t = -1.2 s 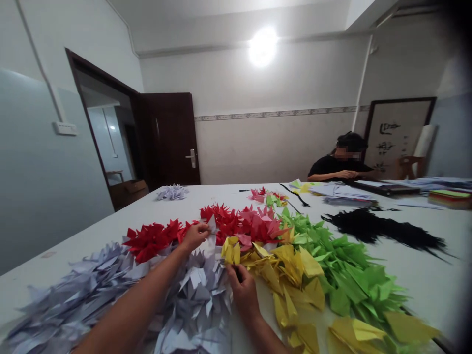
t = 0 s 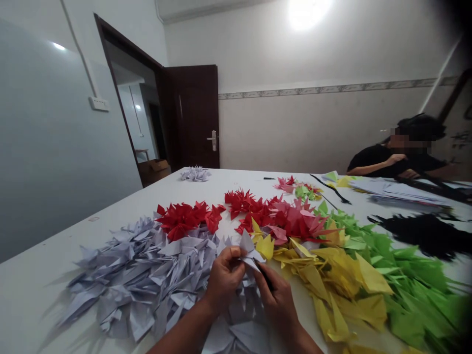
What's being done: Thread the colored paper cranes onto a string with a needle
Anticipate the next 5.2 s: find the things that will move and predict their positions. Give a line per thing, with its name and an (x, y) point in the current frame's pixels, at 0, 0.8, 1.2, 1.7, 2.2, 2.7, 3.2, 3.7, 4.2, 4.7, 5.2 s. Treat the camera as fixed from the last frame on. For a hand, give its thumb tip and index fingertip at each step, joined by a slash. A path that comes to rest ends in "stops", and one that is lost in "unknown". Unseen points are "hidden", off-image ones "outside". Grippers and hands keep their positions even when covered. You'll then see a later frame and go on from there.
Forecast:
small dark hand tool: (266, 279) (269, 274) (267, 276) (271, 272) (272, 270) (271, 268) (273, 273) (270, 271) (270, 268) (270, 275) (263, 277)
white paper crane: (249, 252) (232, 238) (234, 240) (229, 235) (231, 251) hidden hidden hidden hidden hidden hidden
white paper crane: hidden hidden hidden hidden hidden hidden hidden hidden (259, 228) (247, 260) (249, 262)
left hand: (249, 262)/(247, 258) (233, 244)/(231, 242) (232, 246)/(230, 239) (225, 242)/(222, 234) (221, 240)/(218, 233) (246, 240)/(251, 234) (315, 245)/(314, 242) (299, 241)/(308, 237) (253, 236)/(253, 238) (237, 262)/(243, 269) (240, 267)/(246, 274)
right hand: (255, 273)/(248, 267) (261, 269)/(256, 266) (257, 270)/(253, 268) (259, 265)/(255, 267) (260, 264)/(256, 265) (261, 260)/(257, 267) (263, 264)/(259, 267) (261, 263)/(255, 257) (261, 261)/(257, 267) (257, 269)/(253, 270) (252, 273)/(248, 273)

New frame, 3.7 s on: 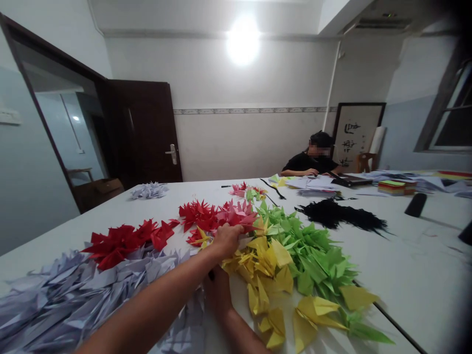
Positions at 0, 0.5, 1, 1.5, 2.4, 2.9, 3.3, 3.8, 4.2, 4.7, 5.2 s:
small dark hand tool: (211, 274) (209, 272) (208, 277) (202, 282) (206, 273) (207, 275) (207, 272) (210, 271) (205, 283) (200, 281) (198, 280)
white paper crane: hidden (188, 236) (181, 269) (185, 271) (177, 264) hidden hidden hidden hidden hidden hidden
white paper crane: hidden hidden hidden hidden hidden hidden (207, 238) (184, 237) (189, 259) (191, 263) (192, 262)
left hand: (237, 240)/(244, 234) (185, 244)/(187, 247) (174, 274)/(179, 280) (177, 278)/(182, 284) (165, 253)/(169, 247) (212, 240)/(214, 238) (204, 236)/(207, 234) (176, 246)/(178, 243) (182, 263)/(180, 257) (184, 267)/(183, 261) (185, 267)/(183, 265)
right hand: (202, 268)/(198, 265) (200, 267)/(198, 274) (196, 275)/(194, 279) (191, 281)/(190, 283) (197, 270)/(196, 277) (198, 268)/(197, 277) (197, 268)/(198, 280) (201, 267)/(198, 269) (194, 279)/(190, 276) (191, 281)/(188, 281) (192, 280)/(187, 280)

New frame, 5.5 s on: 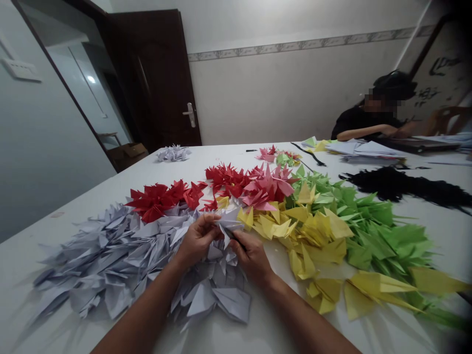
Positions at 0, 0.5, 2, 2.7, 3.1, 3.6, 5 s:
small dark hand tool: (234, 238) (240, 242) (247, 232) (254, 231) (249, 235) (245, 242) (242, 243)
white paper crane: (228, 222) (219, 218) (221, 225) hidden hidden hidden hidden
white paper crane: hidden hidden hidden (230, 203) (215, 204) (222, 218) (218, 224)
left hand: (224, 229)/(221, 219) (218, 223)/(214, 219) (213, 206)/(216, 203) (230, 199)/(226, 201) (216, 208)/(215, 206) (220, 219)/(221, 218) (212, 219)/(209, 216)
right hand: (230, 240)/(226, 243) (230, 240)/(226, 237) (239, 228)/(235, 232) (245, 224)/(241, 229) (240, 228)/(237, 230) (234, 235)/(228, 233) (235, 240)/(229, 236)

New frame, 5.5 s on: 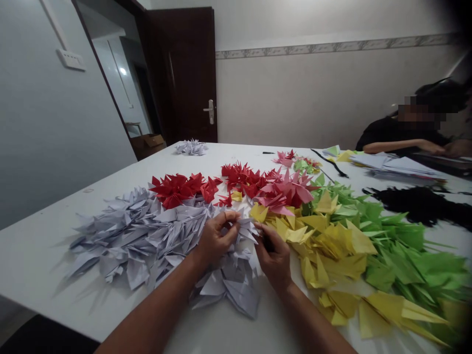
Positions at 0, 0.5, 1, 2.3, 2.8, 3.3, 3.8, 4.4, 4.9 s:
white paper crane: (244, 227) (248, 224) (246, 215) stops
left hand: (242, 226)/(240, 217) (246, 236)/(253, 229) (242, 222)/(242, 219) (236, 224)/(244, 223) stops
right hand: (255, 237)/(253, 225) (255, 234)/(252, 231) (255, 239)/(252, 233) (251, 236)/(244, 229) (251, 236)/(247, 228) (251, 236)/(247, 228) (251, 236)/(248, 225) (251, 236)/(245, 229) (251, 237)/(246, 230)

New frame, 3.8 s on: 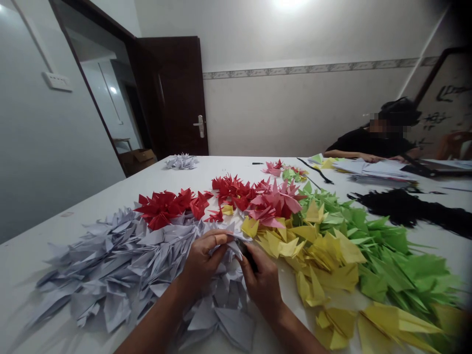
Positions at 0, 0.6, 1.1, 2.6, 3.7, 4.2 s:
white paper crane: (236, 237) (236, 236) (236, 236) (235, 236) (235, 238) (226, 233)
left hand: (226, 243)/(234, 240) (227, 244)/(234, 240) (226, 244)/(234, 241) (226, 243)/(234, 240) (226, 244)/(234, 241) (210, 233)/(217, 229)

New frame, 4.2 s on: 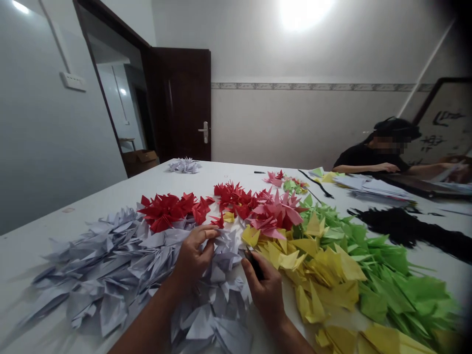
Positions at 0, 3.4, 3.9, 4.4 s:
right hand: (244, 262)/(244, 257) (242, 252)/(238, 256) stops

